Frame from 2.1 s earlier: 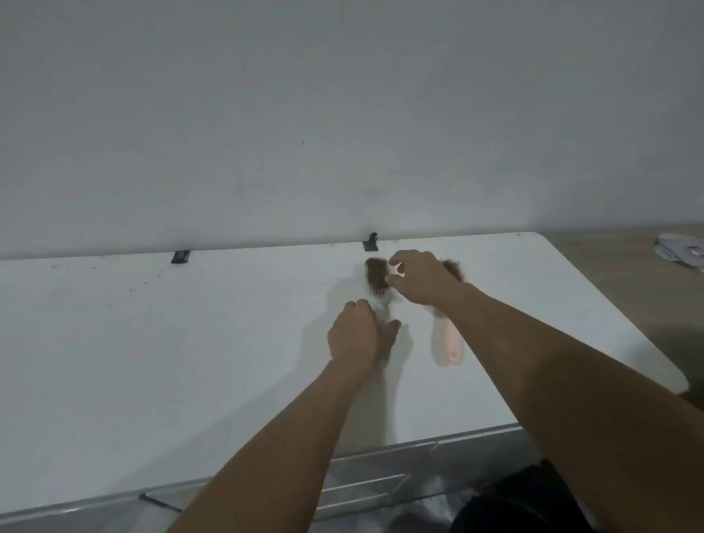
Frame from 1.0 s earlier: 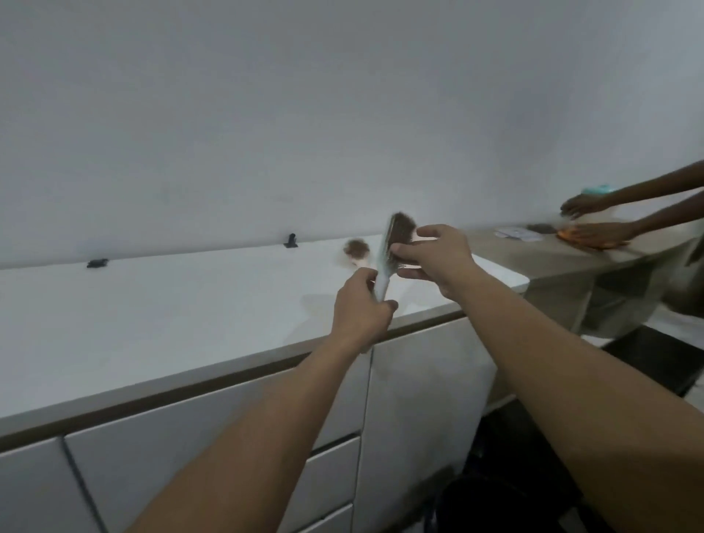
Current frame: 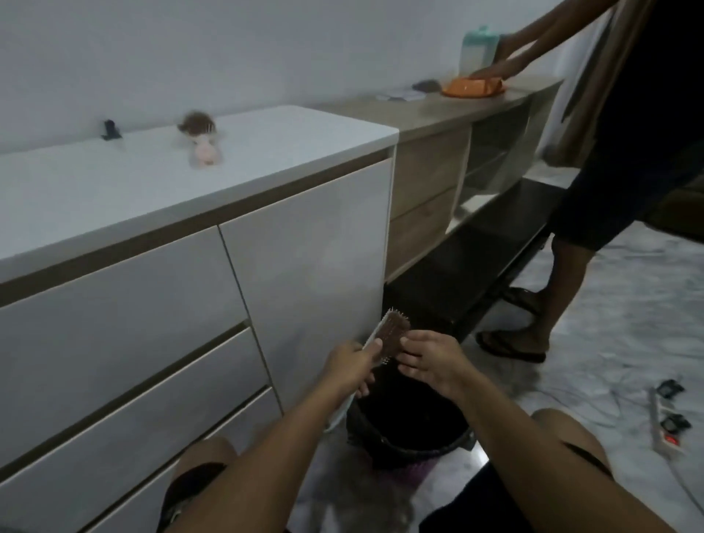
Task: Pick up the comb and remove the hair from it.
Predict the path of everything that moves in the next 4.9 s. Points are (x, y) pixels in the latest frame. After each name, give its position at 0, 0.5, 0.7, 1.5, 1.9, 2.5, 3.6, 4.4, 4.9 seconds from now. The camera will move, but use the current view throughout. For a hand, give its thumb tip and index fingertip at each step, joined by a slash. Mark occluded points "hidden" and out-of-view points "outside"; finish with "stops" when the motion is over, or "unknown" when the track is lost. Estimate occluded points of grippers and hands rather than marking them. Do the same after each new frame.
mint green comb: (376, 347) (421, 379) (425, 383) (418, 380) (406, 376) (401, 377) (398, 366) (403, 365) (398, 363)
clump of brown hair: (393, 333) (436, 373) (441, 379) (434, 375) (423, 369) (417, 371) (414, 361) (422, 360) (414, 358)
left hand: (377, 339)/(376, 364) (425, 376)/(417, 400) (430, 382)/(420, 404) (421, 378)/(413, 400) (409, 373)/(401, 396) (402, 375)/(394, 398) (400, 363)/(393, 387) (410, 364)/(402, 384) (400, 359)/(392, 382)
right hand: (399, 341)/(398, 335) (448, 372)/(446, 368) (458, 380)/(455, 378) (445, 371)/(449, 363) (447, 360)/(441, 353) (451, 364)/(451, 356) (437, 361)/(433, 360) (423, 362)/(434, 350) (433, 364)/(432, 363)

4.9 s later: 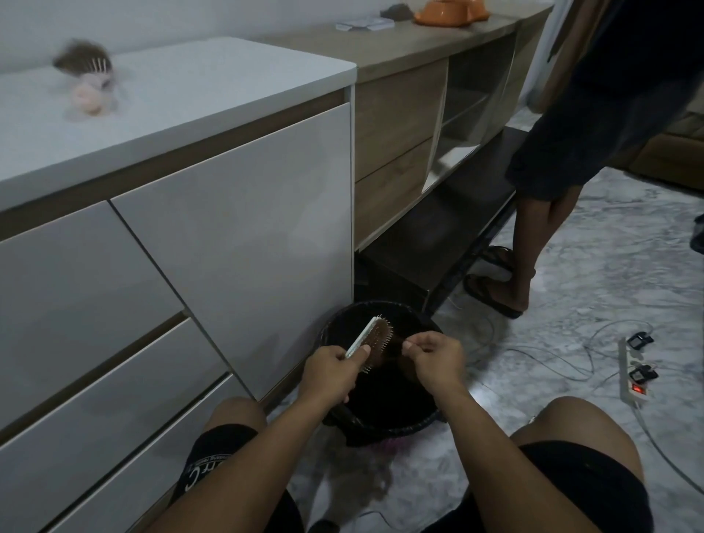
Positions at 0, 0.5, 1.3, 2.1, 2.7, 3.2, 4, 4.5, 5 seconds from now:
mint green comb: (364, 347) (369, 352) (366, 351) (368, 348) (363, 349) (360, 343) (360, 337) (358, 329) (367, 334)
clump of brown hair: (382, 342) (389, 350) (389, 351) (389, 353) (392, 353) (388, 355) (390, 359) (393, 358) (386, 351)
left hand: (366, 344)/(358, 369) (376, 353)/(365, 375) (375, 351)/(359, 375) (374, 353)/(363, 375) (368, 353)/(357, 377) (364, 345)/(357, 368) (359, 341)/(355, 362) (363, 334)/(354, 356) (365, 339)/(365, 356)
right hand: (403, 344)/(402, 344) (395, 343)/(395, 324) (403, 340)/(399, 334) (401, 342)/(396, 338) (412, 342)/(408, 338) (401, 347)/(396, 338) (393, 346)/(393, 337) (397, 344)/(392, 338) (383, 361)/(388, 332)

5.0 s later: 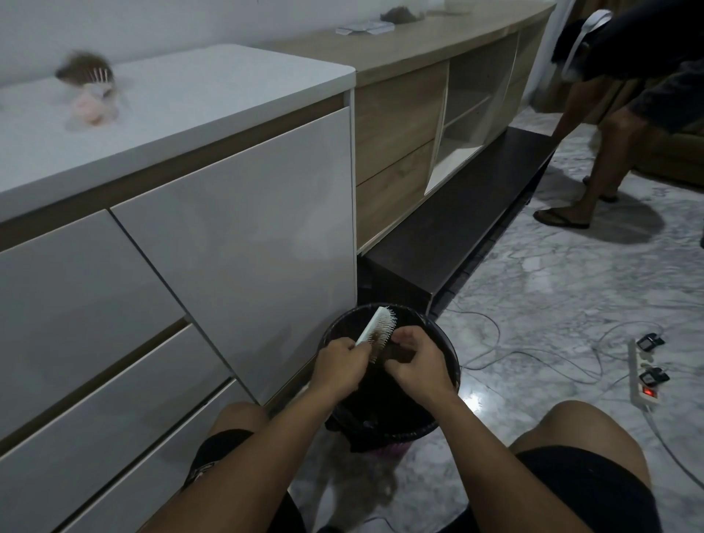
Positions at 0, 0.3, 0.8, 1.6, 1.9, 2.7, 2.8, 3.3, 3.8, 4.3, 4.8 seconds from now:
mint green comb: (368, 339) (369, 339) (365, 341) (370, 345) (370, 343) (368, 339) (367, 340) (370, 344) (374, 346) (377, 353) (377, 354)
clump of brown hair: (388, 356) (383, 366) (392, 363) (393, 369) (383, 373) (389, 375) (387, 379) hidden hidden hidden hidden
left hand: (367, 343)/(367, 361) (364, 348)/(369, 362) (352, 349)/(362, 357) (365, 349)/(370, 361) (362, 349)/(368, 362) (362, 344)/(367, 352) (362, 343)/(367, 352) (363, 349)/(370, 354) (365, 351)/(371, 349) (370, 361)/(374, 353) (367, 367)/(372, 356)
right hand: (385, 366)/(390, 337) (384, 359)/(387, 345) (407, 347)/(402, 341) (405, 338)/(401, 339) (380, 359)/(380, 331) (402, 358)/(393, 346) (397, 363)/(389, 351) (385, 350)/(386, 335) (387, 349)/(389, 349) (401, 342)/(402, 343) (408, 330)/(412, 328)

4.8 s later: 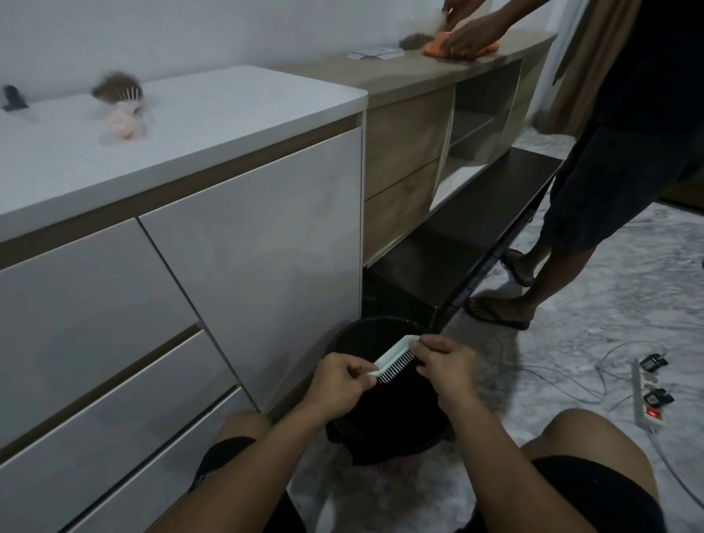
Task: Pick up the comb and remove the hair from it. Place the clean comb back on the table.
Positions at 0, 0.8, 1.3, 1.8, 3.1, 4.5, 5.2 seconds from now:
mint green comb: (383, 365) (367, 371) (370, 371) (367, 380) (355, 379) (97, 89) (50, 140)
left hand: (373, 377)/(377, 367) (365, 364)/(371, 375) (357, 372)/(371, 383) (356, 383)/(367, 389) (342, 376)/(357, 389) (86, 139)/(26, 86) outside/(30, 155)
right hand: (413, 342)/(417, 340) (394, 339)/(400, 325) (375, 357)/(383, 325) (399, 347)/(396, 349) (407, 339)/(405, 340) (13, 28)/outside outside/(19, 99)

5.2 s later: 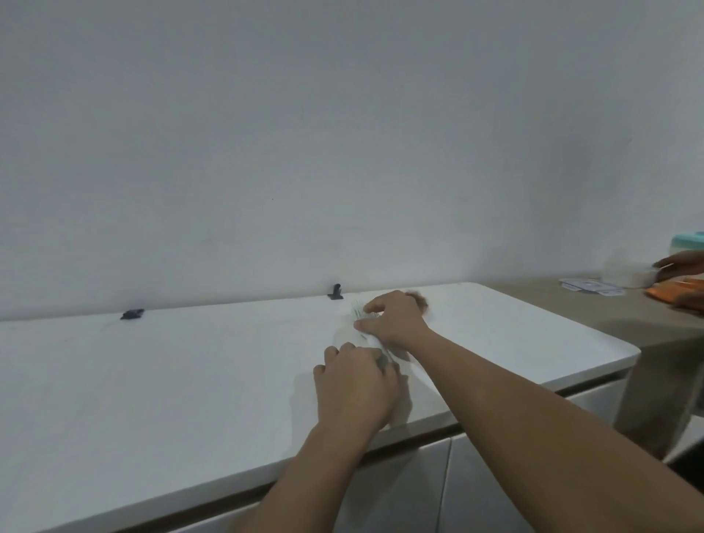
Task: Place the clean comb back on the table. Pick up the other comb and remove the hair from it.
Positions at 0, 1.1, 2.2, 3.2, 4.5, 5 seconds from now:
pink comb: (421, 313) (412, 318) (500, 367) outside outside outside
clump of brown hair: (416, 300) (405, 300) (537, 332) outside outside outside
left hand: (387, 354)/(384, 365) (433, 333)/(432, 336) (510, 397)/(514, 382) outside outside outside
right hand: (358, 325)/(366, 312) (448, 322)/(441, 323) (549, 332)/(554, 333) outside outside outside

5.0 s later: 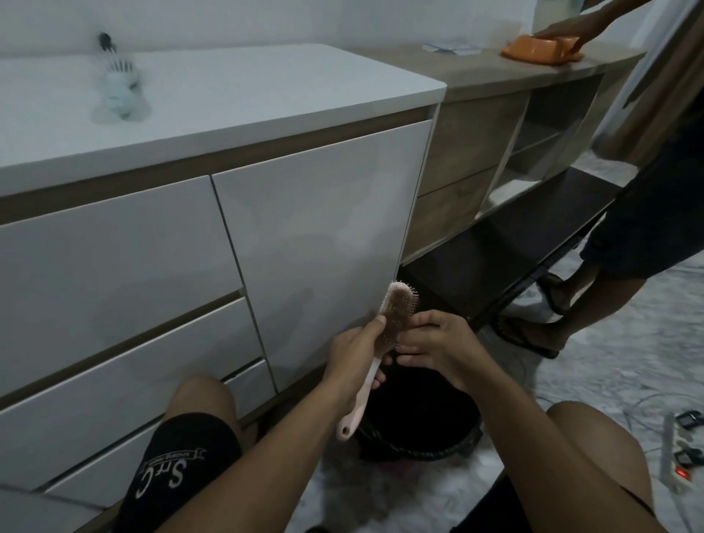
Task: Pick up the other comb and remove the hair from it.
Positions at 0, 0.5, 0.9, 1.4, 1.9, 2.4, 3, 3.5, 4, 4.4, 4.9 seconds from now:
pink comb: (381, 348) (384, 351) (381, 348) (381, 357) (368, 349) (376, 347) (375, 349) (375, 350) (378, 344) (376, 344) (370, 338)
left hand: (381, 316)/(393, 341) (372, 331)/(401, 347) (376, 323)/(396, 344) (378, 342)/(394, 356) (378, 329)/(382, 349) (381, 329)/(388, 348) (376, 358)/(389, 357) (375, 357)/(389, 355) (379, 347)/(397, 343) (378, 347)/(392, 347) (372, 338)/(380, 345)
right hand: (394, 338)/(400, 326) (402, 331)/(402, 326) (399, 327)/(397, 321) (395, 336)/(401, 334) (407, 324)/(408, 325) (405, 320)/(405, 311) (412, 325)/(410, 316) (413, 335)/(416, 322) (404, 330)/(407, 315) (408, 322)/(414, 308) (406, 327)/(397, 318)

